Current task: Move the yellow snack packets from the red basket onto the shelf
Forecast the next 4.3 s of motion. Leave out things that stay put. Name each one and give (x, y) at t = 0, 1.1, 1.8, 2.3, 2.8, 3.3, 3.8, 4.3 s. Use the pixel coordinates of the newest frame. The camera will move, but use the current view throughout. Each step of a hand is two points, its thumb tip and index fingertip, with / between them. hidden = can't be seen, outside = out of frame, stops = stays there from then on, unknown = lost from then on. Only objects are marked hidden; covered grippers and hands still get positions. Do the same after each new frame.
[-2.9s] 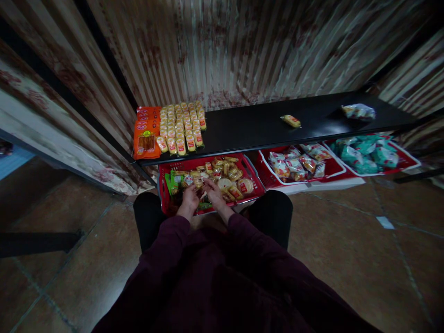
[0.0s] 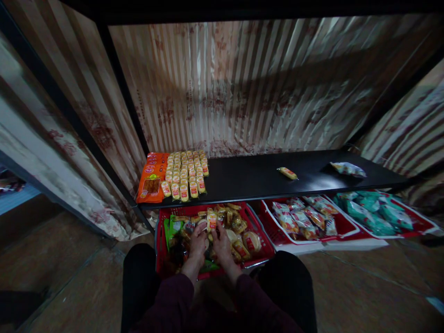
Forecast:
yellow snack packet with red label: (212, 221) (217, 201) (217, 186) (214, 175) (210, 172) stops
left hand: (209, 233)/(207, 224) (214, 215)/(215, 207) (212, 201)/(214, 191) (213, 189)/(214, 181) (213, 182)/(213, 178) stops
right hand: (213, 230)/(213, 223) (220, 210)/(220, 203) (220, 193)/(219, 188) (217, 183)/(217, 178) (213, 181)/(213, 175) stops

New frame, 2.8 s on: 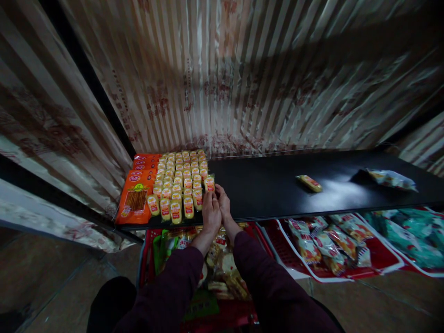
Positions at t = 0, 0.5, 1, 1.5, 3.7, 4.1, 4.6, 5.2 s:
right hand: (214, 194)/(214, 185) (211, 194)/(210, 186) (212, 195)/(209, 187) (213, 194)/(211, 185) (213, 287)/(212, 287) (214, 276)/(211, 272) (203, 277)/(203, 271) (206, 274)/(206, 273)

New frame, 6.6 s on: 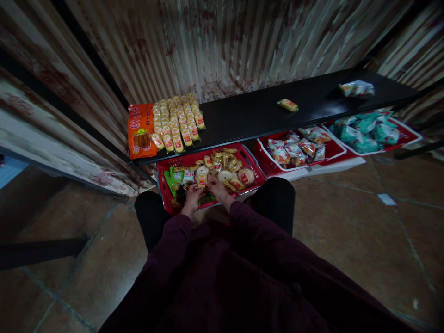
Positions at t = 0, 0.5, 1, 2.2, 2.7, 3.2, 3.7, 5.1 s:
yellow snack packet with red label: (202, 182) (200, 181) (200, 180) (196, 184) (196, 183) (198, 178) (202, 179) (208, 167)
left hand: (204, 188)/(199, 185) (203, 186)/(199, 184) (203, 186)/(198, 182) (195, 186)/(197, 185) (194, 187)/(199, 185) (198, 184)/(196, 183) (203, 188)/(199, 181) (205, 178)/(205, 171)
right hand: (206, 183)/(206, 179) (204, 185)/(205, 182) (203, 184)/(203, 181) (202, 184)/(200, 183) (203, 183)/(202, 181) (202, 184)/(200, 182) (201, 184)/(199, 183) (209, 172)/(208, 165)

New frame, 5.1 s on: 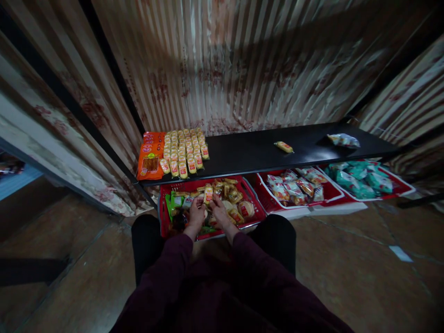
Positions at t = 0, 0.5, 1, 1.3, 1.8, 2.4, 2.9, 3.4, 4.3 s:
yellow snack packet with red label: (208, 195) (214, 184) (215, 172) (214, 164) (210, 157) (207, 157) stops
left hand: (204, 206)/(205, 199) (209, 194)/(210, 190) (210, 182)/(212, 176) (210, 176)/(212, 169) (210, 172)/(213, 163) (210, 171)/(212, 163) (209, 171)/(210, 162) (210, 173)/(210, 160) (211, 180)/(213, 173)
right hand: (210, 200)/(209, 194) (216, 190)/(215, 183) (218, 176)/(216, 171) (217, 169)/(217, 165) (214, 162)/(213, 158) (211, 159)/(209, 157) (211, 160)/(210, 158) (208, 154)/(208, 152) (214, 172)/(212, 169)

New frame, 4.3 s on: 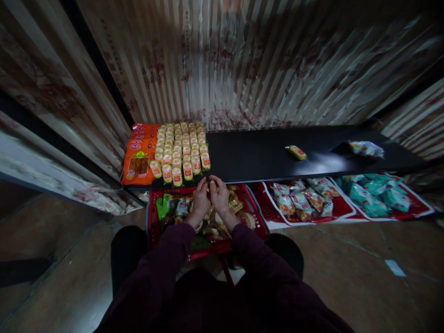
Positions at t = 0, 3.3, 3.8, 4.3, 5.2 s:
right hand: (213, 183)/(211, 178) (197, 231)/(194, 229) unknown

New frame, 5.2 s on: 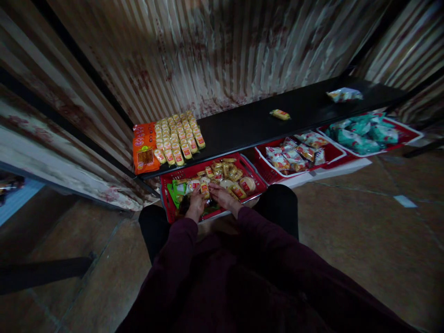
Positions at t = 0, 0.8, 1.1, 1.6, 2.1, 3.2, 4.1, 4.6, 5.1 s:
left hand: (206, 196)/(201, 185) (203, 199)/(200, 194) stops
right hand: (211, 191)/(207, 186) (210, 194)/(209, 193) (205, 201)/(206, 199) (205, 199)/(208, 197) (205, 199)/(205, 195) stops

